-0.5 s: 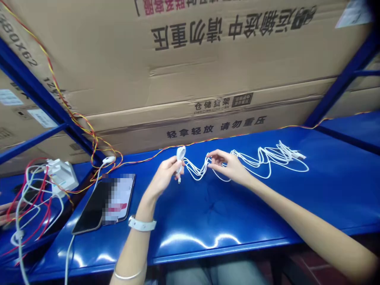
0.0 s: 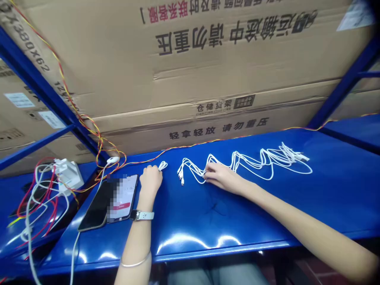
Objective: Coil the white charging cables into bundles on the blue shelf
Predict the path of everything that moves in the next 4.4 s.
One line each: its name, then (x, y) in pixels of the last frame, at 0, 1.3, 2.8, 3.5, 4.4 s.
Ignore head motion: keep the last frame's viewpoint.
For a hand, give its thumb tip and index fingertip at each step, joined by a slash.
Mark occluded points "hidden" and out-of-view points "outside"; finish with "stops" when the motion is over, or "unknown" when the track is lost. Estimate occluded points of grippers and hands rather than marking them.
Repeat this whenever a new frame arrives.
white charging cable: hidden (199, 187) (202, 175) stops
left hand: (161, 172)/(158, 172) (178, 169)/(182, 170) unknown
right hand: (208, 179)/(205, 180) (206, 192)/(208, 193) (206, 172)/(206, 169) (208, 173)/(204, 173) (210, 171)/(209, 176)

